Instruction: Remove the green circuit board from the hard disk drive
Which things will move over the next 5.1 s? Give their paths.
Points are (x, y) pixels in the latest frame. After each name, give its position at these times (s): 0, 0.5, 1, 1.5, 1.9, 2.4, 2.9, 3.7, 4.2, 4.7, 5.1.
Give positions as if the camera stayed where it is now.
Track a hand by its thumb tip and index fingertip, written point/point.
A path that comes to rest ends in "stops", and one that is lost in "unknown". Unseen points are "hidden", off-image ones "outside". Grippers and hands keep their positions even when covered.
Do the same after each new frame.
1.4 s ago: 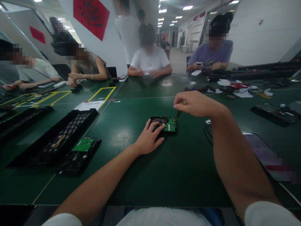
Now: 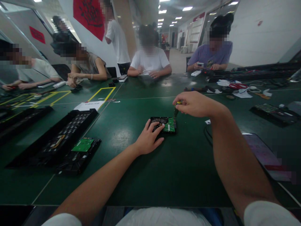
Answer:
right hand: (177, 106)/(174, 105) (174, 108)/(177, 107) (172, 106)/(173, 110) (174, 106)/(177, 107) (175, 104)/(174, 107) (174, 107)/(177, 106) (174, 105)/(176, 109) (178, 113)/(175, 111) (181, 115)/(175, 112) (179, 112)/(177, 111) (178, 113)/(176, 111)

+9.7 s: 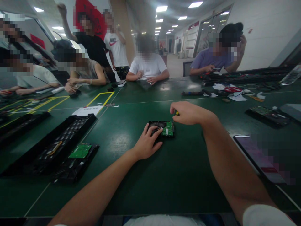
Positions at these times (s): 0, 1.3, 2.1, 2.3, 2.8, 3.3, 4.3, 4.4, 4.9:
yellow and black screwdriver: (176, 115) (175, 114) (174, 113) (173, 112) (168, 111) (167, 114) (172, 113) (173, 114) (173, 111)
right hand: (175, 116)/(172, 114) (174, 117)/(174, 114) (170, 116)/(172, 114) (165, 115)/(170, 114) (157, 105)/(160, 113) (163, 106)/(161, 113) (169, 104)/(170, 109) (169, 106)/(171, 108) (169, 103)/(166, 111)

